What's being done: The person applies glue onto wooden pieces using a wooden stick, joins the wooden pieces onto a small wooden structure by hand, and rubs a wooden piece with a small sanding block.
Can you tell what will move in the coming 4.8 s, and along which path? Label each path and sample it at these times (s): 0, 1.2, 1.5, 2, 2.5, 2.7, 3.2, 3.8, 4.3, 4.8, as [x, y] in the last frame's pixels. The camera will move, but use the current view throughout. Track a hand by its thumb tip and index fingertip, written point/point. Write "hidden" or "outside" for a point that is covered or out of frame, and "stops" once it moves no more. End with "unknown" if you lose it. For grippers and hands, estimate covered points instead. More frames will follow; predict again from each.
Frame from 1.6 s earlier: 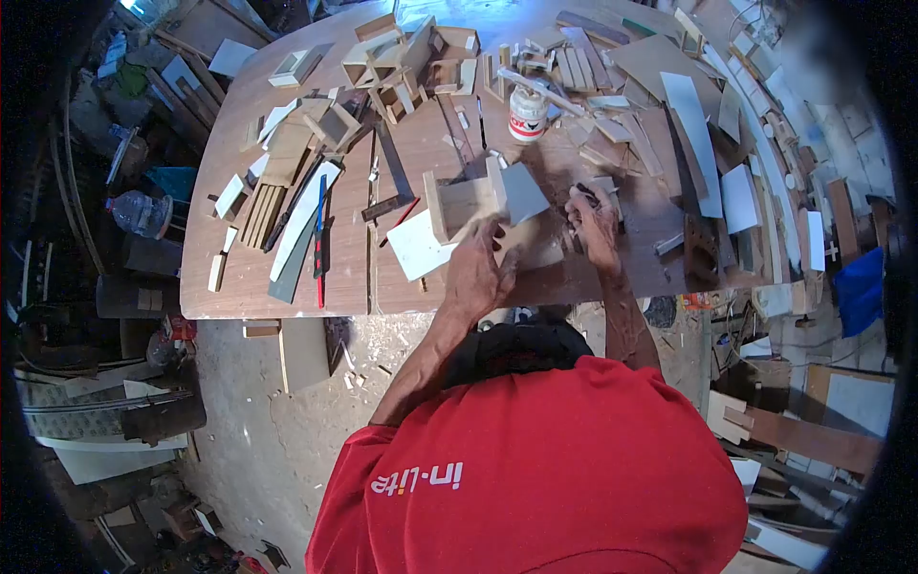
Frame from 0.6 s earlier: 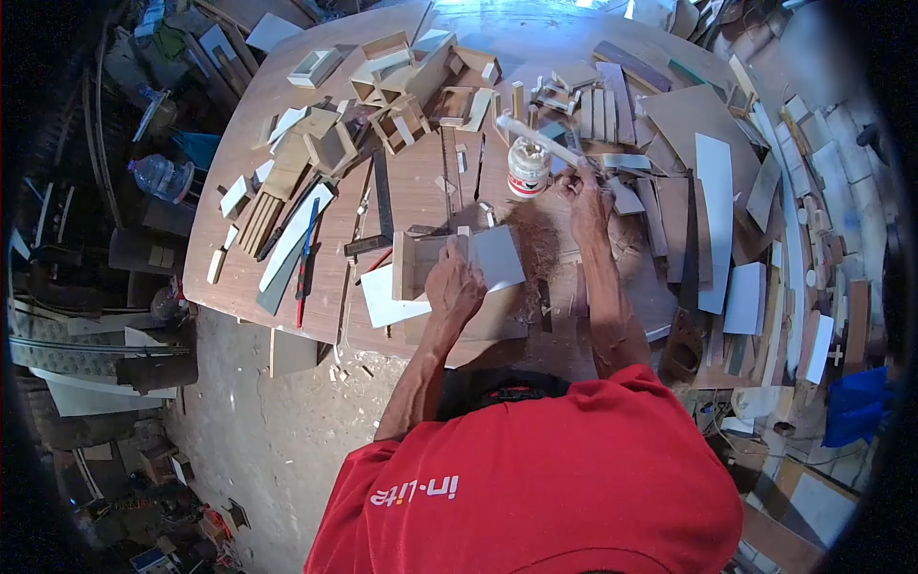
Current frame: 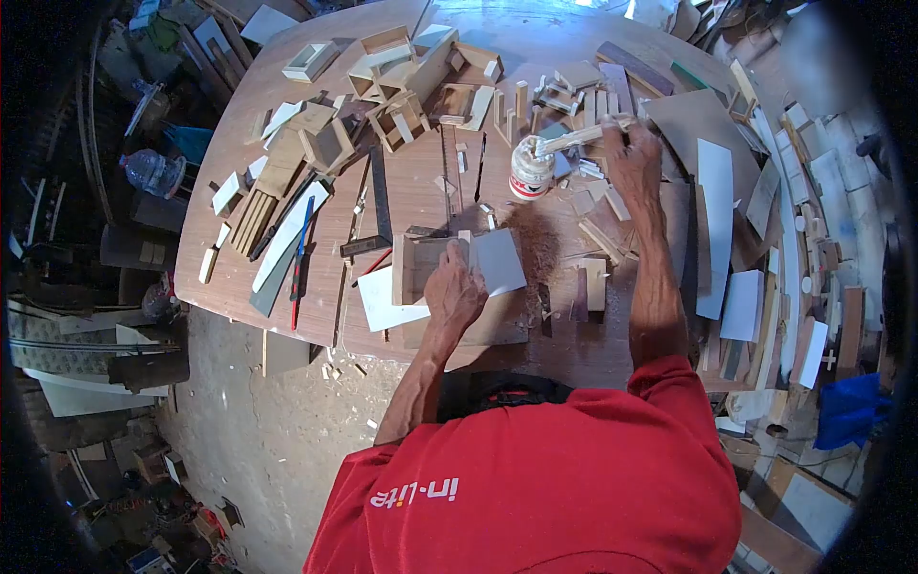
long wooden glue stick: [585, 136] [579, 124] [604, 156] [574, 219] [546, 240] [537, 238] [551, 216] [522, 242] [535, 210] [531, 217]
small white-faced wooden panel: [463, 254] [463, 253] [466, 252] [477, 223] [472, 227] [470, 229] [470, 229] [457, 220] stops
left hand: [476, 270]/[457, 247] [474, 270]/[456, 249] [465, 253]/[448, 230] [457, 212]/[479, 211] [454, 215]/[477, 217] [453, 218]/[473, 222] [460, 226]/[477, 217] [448, 217]/[462, 218] [451, 217]/[471, 211] [455, 215]/[471, 209]
right hand: [611, 119]/[615, 131] [606, 101]/[618, 117] [671, 158]/[660, 155] [620, 252]/[609, 235] [581, 275]/[576, 257] [575, 273]/[573, 253] [590, 252]/[577, 246] [573, 267]/[561, 268] [581, 246]/[568, 243] [572, 246]/[569, 225]

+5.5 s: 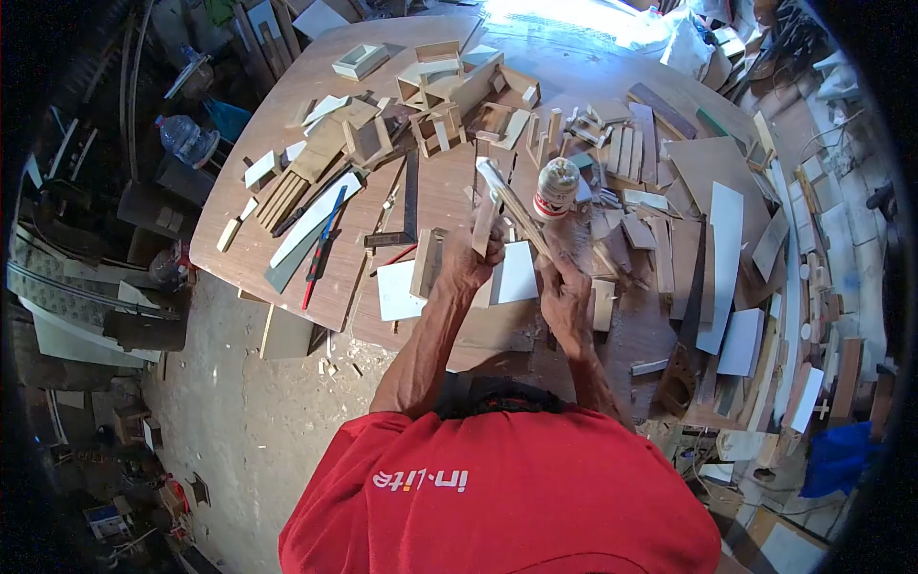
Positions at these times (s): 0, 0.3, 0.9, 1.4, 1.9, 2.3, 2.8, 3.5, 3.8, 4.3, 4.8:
long wooden glue stick: [516, 211] [550, 237] [525, 195] [553, 233] [543, 227] [563, 222] [576, 214] [591, 211] [574, 206] [556, 218] [557, 250]
right hand: [545, 260]/[546, 230] [574, 280]/[579, 255] [559, 240]/[540, 249] [579, 273]/[557, 271] [571, 263]/[571, 248] [602, 259]/[603, 241] [630, 239]/[626, 217] [626, 246]/[624, 226] [609, 245]/[612, 227] [594, 252]/[595, 232] [604, 279]/[602, 261]

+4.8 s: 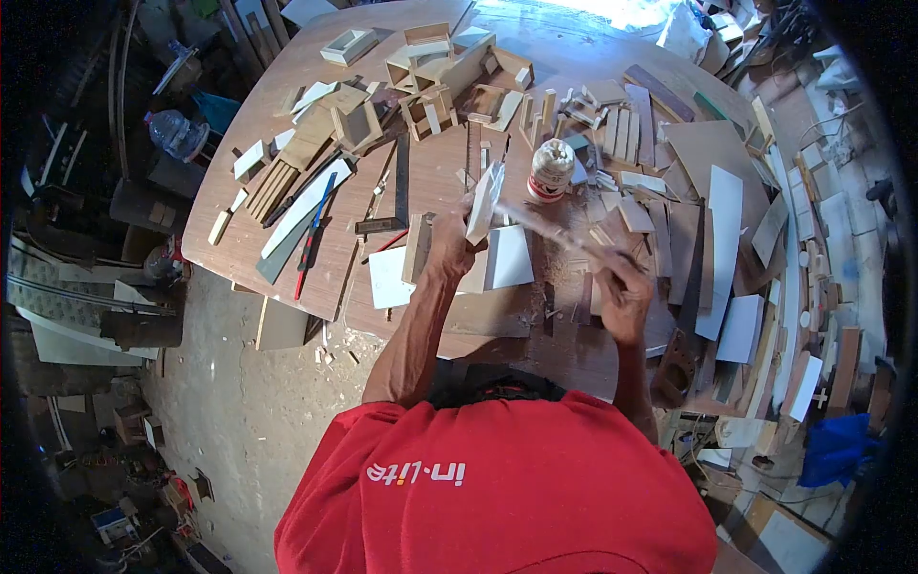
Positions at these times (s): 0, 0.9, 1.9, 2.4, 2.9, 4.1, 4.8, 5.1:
long wooden glue stick: [552, 234] [563, 186] [525, 213] [565, 204] [524, 187] [545, 194] [558, 252] [554, 236]
small white-faced wooden panel: [485, 202] [499, 209] [486, 203] [509, 208] [507, 210] [510, 215] [485, 203] [495, 204]
left hand: [473, 194]/[490, 199] [481, 199]/[496, 209] [483, 204]/[492, 201] [502, 207]/[510, 209] [501, 208]/[513, 208] [501, 214]/[513, 212] [481, 206]/[490, 203] [483, 200]/[496, 205]
right hand: [601, 264]/[599, 246] [585, 229]/[588, 211] [547, 253]/[552, 236] [584, 254]/[557, 241] [539, 239]/[532, 229] [561, 237]/[531, 246] [587, 295]/[577, 289] [586, 272]/[560, 283]

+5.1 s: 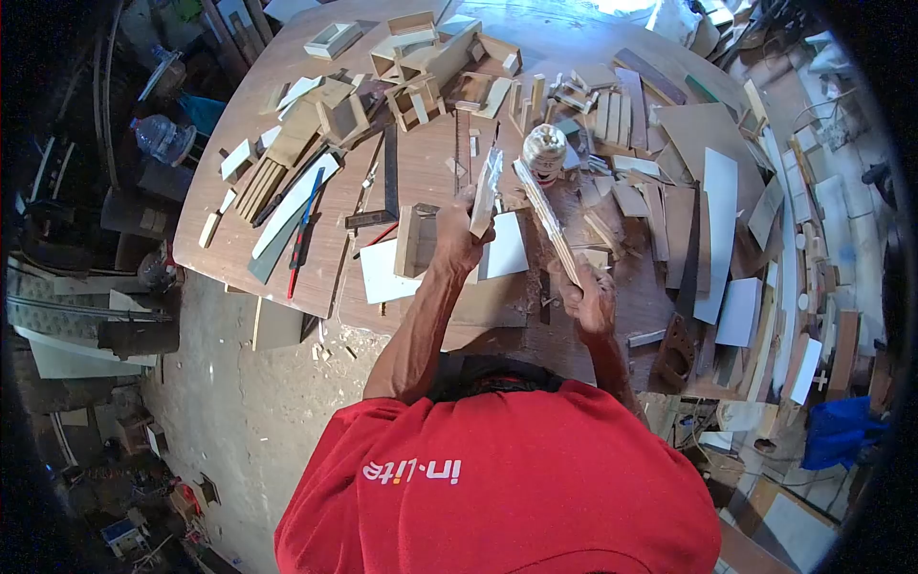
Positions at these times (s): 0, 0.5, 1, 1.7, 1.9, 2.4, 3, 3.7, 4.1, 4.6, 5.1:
long wooden glue stick: [548, 222] [531, 245] [537, 196] [542, 206] [540, 219] [536, 236] [548, 225] [540, 232] [559, 185] [593, 135] [579, 128]
small white-faced wooden panel: [486, 192] [470, 184] [482, 195] [484, 195] [476, 196] [472, 186] [474, 188] [467, 186] [478, 196] [475, 206] [476, 212]
left hand: [474, 189]/[487, 194] [450, 184]/[470, 192] [468, 188]/[483, 197] [470, 191]/[483, 192] [466, 192]/[479, 194] [458, 189]/[475, 191] [465, 194]/[476, 192] [458, 194]/[471, 192] [469, 195]/[483, 192] [465, 202]/[479, 199] [473, 216]/[480, 204]
right hand: [582, 259]/[555, 271] [580, 282]/[566, 293] [584, 231]/[579, 233] [592, 237]/[589, 243] [591, 252]/[581, 261] [589, 264]/[584, 282] [593, 265]/[589, 253] [584, 279]/[572, 253] [596, 229]/[591, 205] [631, 136]/[628, 129] [582, 119]/[590, 119]

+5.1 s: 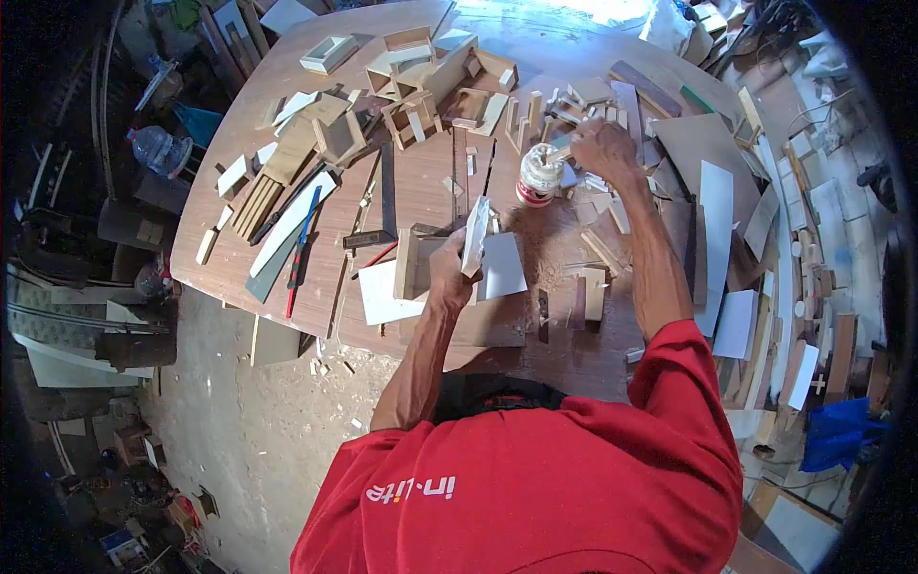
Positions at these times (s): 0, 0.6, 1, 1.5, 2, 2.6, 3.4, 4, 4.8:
long wooden glue stick: [577, 148] [585, 150] [588, 150] [588, 154] [595, 156] [529, 220] [543, 211] [540, 231] [549, 206]
small white-faced wooden panel: [475, 235] [475, 235] [476, 235] [481, 234] [483, 226] [477, 203] [479, 207] [479, 209] [486, 210]
left hand: [472, 239]/[479, 226] [470, 237]/[478, 223] [468, 233]/[479, 223] [471, 230]/[484, 225] [478, 227]/[486, 216] [474, 203]/[481, 202] [464, 201]/[481, 207] [468, 208]/[483, 206] [478, 218]/[490, 210]
right hand: [580, 140]/[588, 139] [608, 142]/[614, 148] [617, 139]/[626, 148] [626, 145]/[626, 151] [642, 170]/[636, 168] [564, 262]/[557, 242] [584, 245]/[576, 226] [579, 260]/[571, 238] [591, 243]/[583, 218]

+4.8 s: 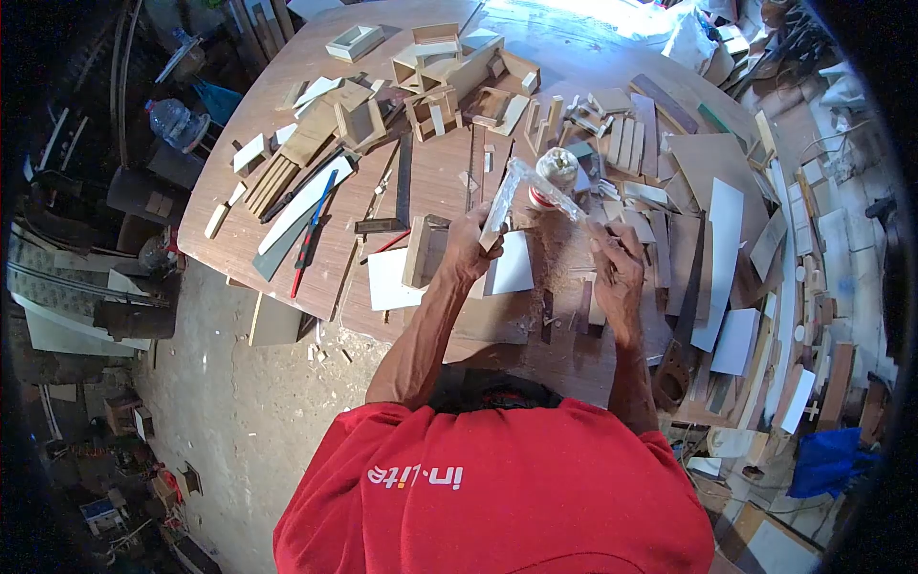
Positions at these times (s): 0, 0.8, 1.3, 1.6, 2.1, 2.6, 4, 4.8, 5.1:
long wooden glue stick: [564, 205] [551, 234] [542, 258] [541, 249] [543, 246] [548, 212] [530, 249] [531, 264] [533, 265]
small white-faced wooden panel: [501, 205] [494, 204] [487, 202] [491, 205] [493, 208] [492, 210] [483, 200] stops
left hand: [493, 212]/[505, 205] [482, 201]/[497, 208] [476, 199]/[492, 198] [484, 205]/[500, 207] [485, 206]/[496, 206] [483, 206]/[495, 209] [471, 201]/[486, 202] stops
right hand: [602, 245]/[596, 220] [591, 267]/[587, 248] [585, 293]/[581, 271] [587, 287]/[584, 265] [590, 286]/[581, 263] [587, 252]/[583, 228] [572, 285]/[566, 265] [578, 292]/[572, 273] [578, 290]/[572, 270]

